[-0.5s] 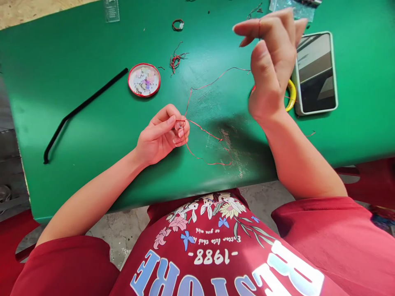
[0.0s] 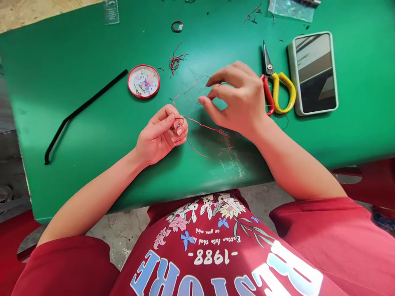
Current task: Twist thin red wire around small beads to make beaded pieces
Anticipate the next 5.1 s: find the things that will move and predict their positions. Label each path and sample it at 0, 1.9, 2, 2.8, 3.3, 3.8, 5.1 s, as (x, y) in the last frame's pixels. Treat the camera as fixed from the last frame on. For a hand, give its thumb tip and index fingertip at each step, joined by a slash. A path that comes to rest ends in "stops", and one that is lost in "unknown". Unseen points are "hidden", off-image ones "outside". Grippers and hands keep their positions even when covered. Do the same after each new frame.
thin red wire with beaded ring: (181, 122) (182, 125) (183, 126) (186, 126) (190, 135) (189, 130) (192, 139)
left hand: (180, 110)/(173, 127) (184, 114)/(168, 130) (186, 113)/(168, 130) (188, 117)/(171, 132) (193, 126)/(180, 140) (190, 125)/(182, 138) (194, 127)/(182, 138)
right hand: (196, 101)/(206, 101) (240, 59)/(234, 68) (213, 81)/(221, 58) (195, 126)/(176, 119) (195, 112)/(192, 115) (203, 98)/(206, 105) (195, 150)/(196, 137)

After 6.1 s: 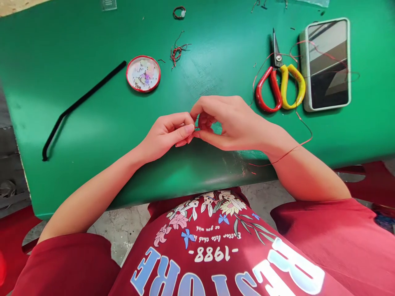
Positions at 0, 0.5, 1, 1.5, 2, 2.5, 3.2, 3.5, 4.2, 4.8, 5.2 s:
thin red wire with beaded ring: (195, 131) (196, 138) (194, 143) (191, 124) (192, 126) (195, 127) (191, 122) (192, 122) (204, 139) (199, 136) (194, 130)
left hand: (198, 126)/(187, 139) (196, 129)/(184, 140) (200, 136)/(189, 145) (196, 118)/(187, 127) (198, 116)/(185, 129) (200, 126)/(188, 131) (200, 126)/(188, 132) (195, 122)/(190, 132) (201, 146)/(209, 148) (202, 134)/(196, 144) (198, 124)/(193, 137)
right hand: (195, 129)/(194, 127) (198, 143)/(203, 133) (195, 151)/(204, 134) (187, 129)/(203, 123) (193, 128)/(197, 132) (195, 130)/(197, 129) (186, 125)/(204, 124) (188, 124)/(201, 124) (197, 146)/(211, 144) (193, 136)/(207, 133) (192, 131)/(208, 127)

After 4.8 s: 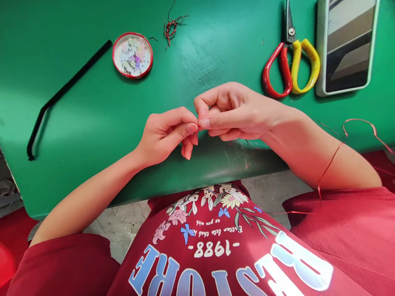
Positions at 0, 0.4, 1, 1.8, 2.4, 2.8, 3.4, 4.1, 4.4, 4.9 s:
thin red wire with beaded ring: (198, 127) (193, 121) (188, 116) (188, 112) (196, 127) (192, 123) (183, 113) (184, 115) (185, 111) (184, 104)
left hand: (202, 125)/(195, 137) (197, 112)/(191, 129) (191, 105)/(185, 126) (191, 108)/(185, 125) (198, 124)/(191, 137) (198, 118)/(186, 135) (193, 100)/(181, 121) (186, 103)/(183, 124) (188, 101)/(178, 122) (183, 94)/(178, 110)
right hand: (191, 128)/(208, 123) (190, 122)/(208, 116) (198, 110)/(197, 122) (192, 108)/(199, 116) (196, 126)/(207, 125) (191, 125)/(205, 122) (190, 104)/(188, 114) (186, 107)/(190, 115) (189, 111)/(197, 116) (180, 100)/(196, 109)

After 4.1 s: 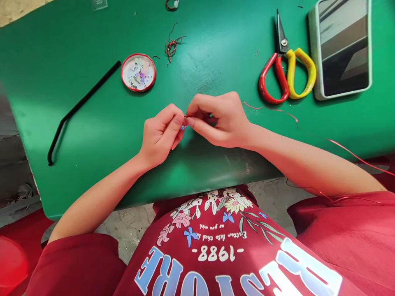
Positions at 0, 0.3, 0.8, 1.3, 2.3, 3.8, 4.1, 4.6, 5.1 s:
thin red wire with beaded ring: (185, 123) (185, 120) (183, 115) (179, 110) (182, 109) (185, 112) (185, 112) (184, 117) (183, 118)
left hand: (185, 114)/(184, 131) (187, 112)/(179, 129) (181, 107)/(178, 120) (177, 101)/(175, 113) (181, 104)/(177, 112) (186, 105)/(180, 114) (187, 106)/(180, 114) (186, 101)/(177, 122) (187, 103)/(178, 123)
right hand: (185, 117)/(190, 123) (189, 119)/(197, 124) (179, 112)/(195, 118) (177, 118)/(187, 115) (178, 117)/(191, 113) (180, 111)/(193, 113) (182, 111)/(196, 115) (185, 112)/(192, 120) (179, 113)/(189, 119)

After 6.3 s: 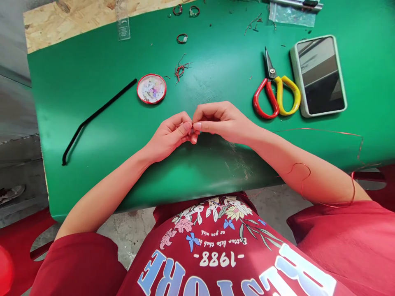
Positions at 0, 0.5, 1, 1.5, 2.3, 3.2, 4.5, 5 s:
thin red wire with beaded ring: (193, 127) (170, 111) (164, 109) (164, 109) (187, 125) (182, 118) (181, 126) (181, 126)
left hand: (192, 121)/(189, 132) (166, 93)/(166, 114) (159, 91)/(163, 111) (158, 93)/(161, 110) (187, 111)/(182, 128) (182, 102)/(177, 122) (191, 110)/(180, 124) (188, 108)/(179, 123)
right hand: (188, 126)/(196, 131) (197, 112)/(190, 104) (219, 151)/(238, 158) (238, 142)/(242, 148) (230, 121)/(236, 127) (211, 121)/(222, 122) (182, 125)/(181, 128) (183, 124)/(183, 129)

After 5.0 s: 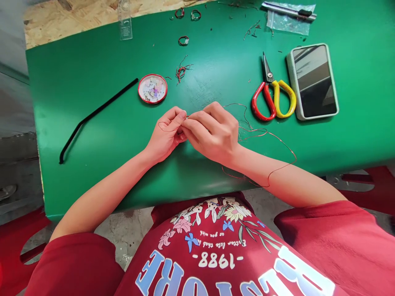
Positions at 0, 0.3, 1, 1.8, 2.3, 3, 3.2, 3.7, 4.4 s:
thin red wire with beaded ring: (182, 126) (182, 128) (179, 118) (181, 119) (186, 122) (196, 134) (196, 133) (197, 133) (198, 130)
left hand: (190, 108)/(180, 123) (188, 106)/(180, 121) (178, 104)/(175, 117) (180, 114)/(178, 117) (188, 118)/(184, 120) (199, 131)/(193, 132) (200, 130)/(194, 129) (201, 137)/(199, 131) (199, 127)/(196, 131)
right hand: (184, 124)/(183, 128) (184, 127)/(185, 132) (191, 131)/(194, 137) (190, 123)/(200, 132) (187, 124)/(203, 128) (193, 133)/(194, 133) (193, 130)/(197, 132) (201, 103)/(210, 105) (207, 107)/(193, 92)

